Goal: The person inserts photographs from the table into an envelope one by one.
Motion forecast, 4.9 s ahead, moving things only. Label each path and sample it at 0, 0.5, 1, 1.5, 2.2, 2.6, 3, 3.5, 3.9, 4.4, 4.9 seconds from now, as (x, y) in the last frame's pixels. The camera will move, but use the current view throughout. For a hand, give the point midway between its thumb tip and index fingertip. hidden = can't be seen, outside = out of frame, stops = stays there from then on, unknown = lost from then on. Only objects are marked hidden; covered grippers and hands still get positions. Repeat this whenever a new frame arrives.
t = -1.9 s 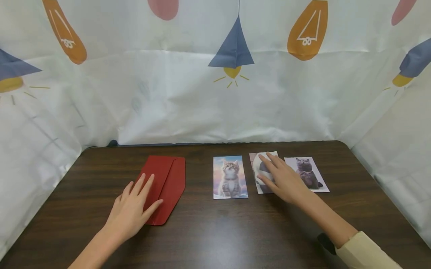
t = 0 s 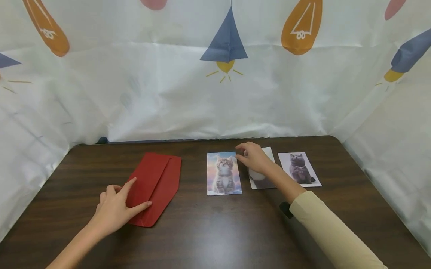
red envelope: (154, 187) (154, 187) (152, 187) (151, 187) (153, 184) (154, 183) (155, 184) (158, 181) (159, 179) (160, 177) (163, 172)
left hand: (133, 191) (129, 193) (129, 192) (130, 191) (136, 193) (136, 193) (137, 193) (143, 192) (144, 191) (144, 188) (148, 184)

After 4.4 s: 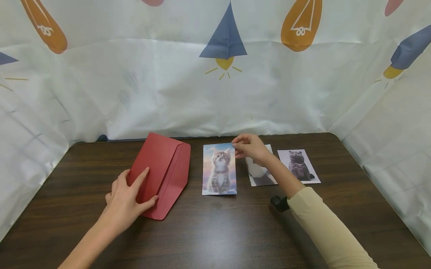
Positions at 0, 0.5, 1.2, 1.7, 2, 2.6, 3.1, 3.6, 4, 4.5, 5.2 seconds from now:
red envelope: (160, 174) (163, 170) (172, 166) (177, 163) (181, 161) (190, 159) (194, 158) (199, 155) (204, 153) (208, 152) (213, 152)
left hand: (144, 185) (148, 182) (158, 179) (163, 175) (168, 173) (177, 172) (181, 172) (186, 169) (191, 166) (194, 165) (199, 164)

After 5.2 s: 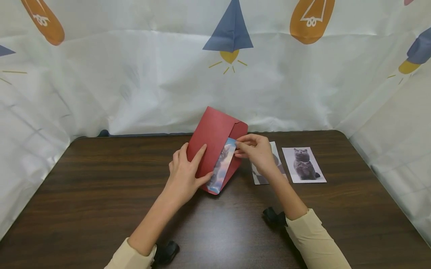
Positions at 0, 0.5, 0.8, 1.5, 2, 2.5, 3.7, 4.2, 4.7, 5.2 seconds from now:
right hand: (229, 142) (232, 141) (232, 141) (232, 141) (231, 141) (229, 143) (237, 136) (253, 129) (261, 130) (264, 135)

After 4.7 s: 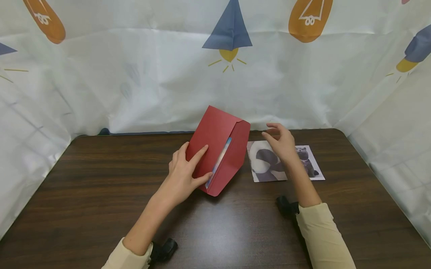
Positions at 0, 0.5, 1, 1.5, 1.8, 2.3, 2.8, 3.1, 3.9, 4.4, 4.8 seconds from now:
right hand: (260, 129) (263, 133) (266, 136) (268, 139) (268, 141) (267, 144) (267, 142) (268, 142) (269, 141) stops

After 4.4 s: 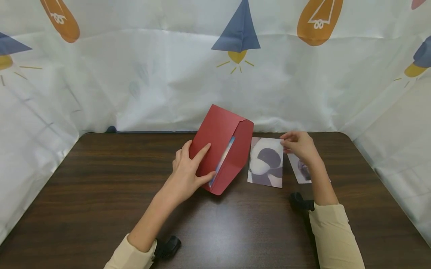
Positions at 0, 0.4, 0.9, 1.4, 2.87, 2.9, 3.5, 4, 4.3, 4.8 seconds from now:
red envelope: (221, 148) (220, 148) (219, 148) (216, 146) (212, 146) (212, 146) (214, 148) (216, 148) stops
tabby kitten photo with pastel sky: (224, 158) (223, 158) (222, 157) (218, 156) (215, 156) (215, 156) (217, 158) (220, 158) stops
black-and-white panda photo: (266, 162) (265, 161) (263, 161) (262, 160) (259, 157) (259, 157) (257, 158) (253, 161) (251, 162) (249, 164)
left hand: (205, 162) (204, 161) (203, 160) (200, 159) (196, 158) (196, 158) (199, 160) unknown
right hand: (276, 141) (276, 141) (275, 140) (275, 139) (275, 135) (275, 135) (274, 136) (268, 138) (265, 139) (263, 140)

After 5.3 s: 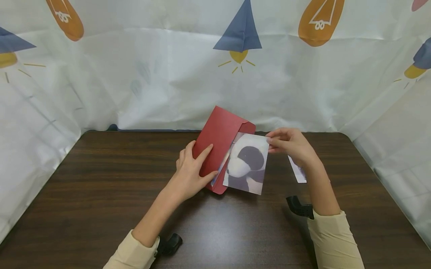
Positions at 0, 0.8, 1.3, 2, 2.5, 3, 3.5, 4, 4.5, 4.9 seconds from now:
red envelope: (221, 148) (222, 149) (223, 149) (224, 149) (224, 150) (225, 150) (227, 151) stops
black-and-white panda photo: (247, 163) (242, 164) (239, 164) (235, 165) (233, 165) stops
right hand: (261, 140) (258, 141) (254, 142) (247, 145) (244, 143) (242, 144) (239, 144) stops

